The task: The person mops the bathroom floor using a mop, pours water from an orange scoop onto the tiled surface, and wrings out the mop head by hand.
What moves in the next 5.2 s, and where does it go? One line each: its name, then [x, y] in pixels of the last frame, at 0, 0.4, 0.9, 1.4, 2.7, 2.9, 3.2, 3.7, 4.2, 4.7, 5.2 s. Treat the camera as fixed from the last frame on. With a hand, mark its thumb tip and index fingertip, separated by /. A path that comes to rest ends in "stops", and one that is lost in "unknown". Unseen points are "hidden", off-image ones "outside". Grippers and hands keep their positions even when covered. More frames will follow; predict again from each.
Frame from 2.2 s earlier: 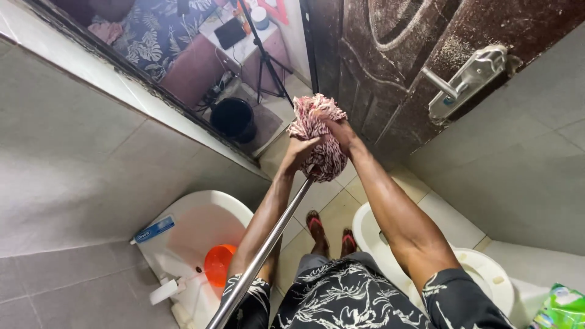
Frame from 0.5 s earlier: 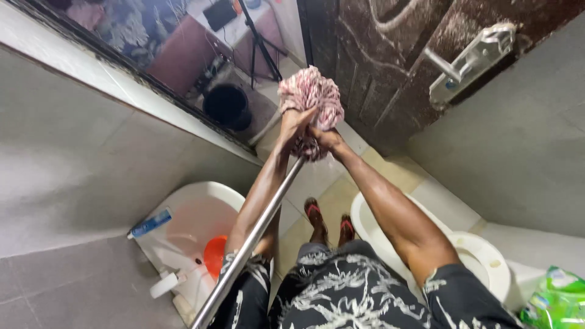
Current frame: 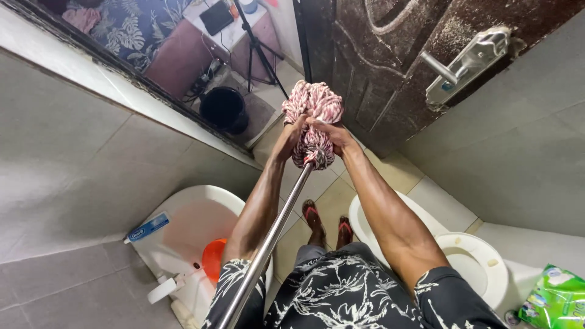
string mop with metal handle: [314, 146] [314, 140] [316, 138] [319, 149] [318, 146] [319, 148] [319, 148] [321, 135] [318, 119] [313, 109] [314, 113]
left hand: [303, 114]/[313, 111] [298, 120]/[308, 106] [324, 103]/[303, 70] [321, 93]/[311, 88] [320, 90]/[315, 89] [318, 90]/[312, 97] [318, 86]/[314, 93] [319, 120]/[317, 107] [318, 99]/[311, 84] [310, 86]/[310, 79] [306, 90]/[305, 82]
right hand: [314, 122]/[304, 121] [321, 103]/[308, 106] [311, 108]/[313, 101] [303, 115]/[317, 90] [302, 121]/[305, 111] [301, 125]/[307, 115] [301, 121]/[309, 111] [310, 98]/[320, 79] [332, 97]/[322, 100] [328, 87]/[309, 97] [332, 98]/[314, 101]

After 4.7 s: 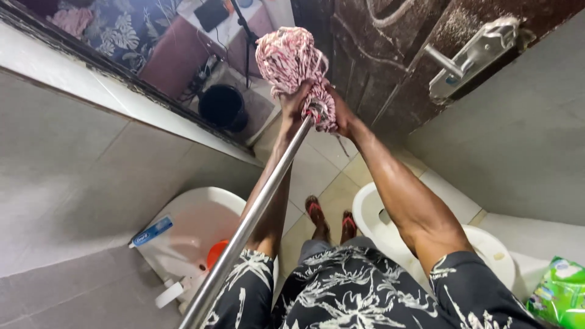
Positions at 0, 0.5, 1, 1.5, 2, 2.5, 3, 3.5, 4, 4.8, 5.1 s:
string mop with metal handle: [313, 107] [314, 110] [308, 109] [308, 116] [294, 127] [310, 141] [318, 163] [312, 166] [307, 168] [302, 118] [297, 119]
left hand: [309, 84]/[309, 77] [305, 87]/[304, 79] [284, 118]/[293, 77] [299, 95]/[295, 97] [295, 113]/[297, 107] [293, 133]/[291, 130] [309, 87]/[305, 108] [316, 80]/[311, 100] [320, 67]/[308, 79] [322, 124]/[321, 135] [331, 125]/[319, 135]
right hand: [327, 84]/[308, 95] [331, 95]/[313, 98] [328, 93]/[316, 95] [322, 99]/[320, 99] [305, 151]/[300, 100] [283, 100]/[301, 114] [298, 114]/[295, 106] [298, 109]/[298, 106] [288, 77]/[301, 63] [312, 123]/[311, 127] [303, 128]/[304, 129]

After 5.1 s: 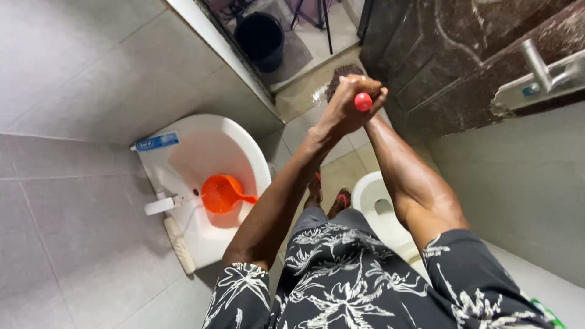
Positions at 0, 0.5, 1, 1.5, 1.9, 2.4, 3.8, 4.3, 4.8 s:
string mop with metal handle: [344, 77] [301, 97] [309, 96] [348, 85] [321, 99] [323, 131] [371, 88] [371, 80] [388, 118]
left hand: [385, 94]/[367, 101] [326, 107]/[315, 116] [343, 100]/[328, 110] [363, 131]/[356, 129] [321, 115]/[312, 123] [273, 95]/[270, 114] [365, 144]/[359, 139] [349, 112]/[342, 112] [335, 96]/[325, 108]
right hand: [343, 90]/[343, 92] [286, 111]/[287, 111] [307, 105]/[308, 104] [337, 108]/[335, 110] [292, 116]/[287, 119] [273, 126]/[282, 132] [346, 107]/[348, 117] [334, 98]/[338, 105] [333, 111]/[341, 113]

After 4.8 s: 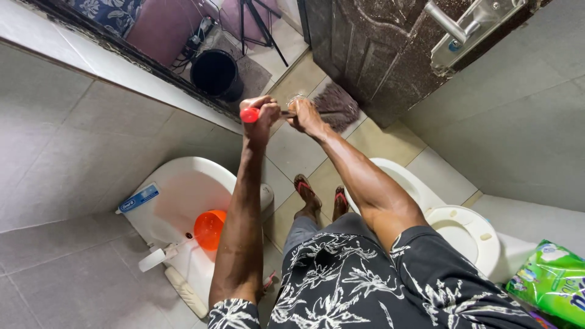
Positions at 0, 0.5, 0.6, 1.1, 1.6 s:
string mop with metal handle: [335, 108] [340, 118] [331, 111] [323, 94] [347, 115]
left hand: [272, 105]/[266, 118] [251, 118]/[254, 130] [264, 116]/[263, 128] [265, 103]/[267, 119] [261, 87]/[266, 105]
right hand: [289, 117]/[297, 116] [270, 120]/[277, 118] [267, 115]/[274, 117] [272, 109]/[272, 110] [277, 115]/[282, 112]

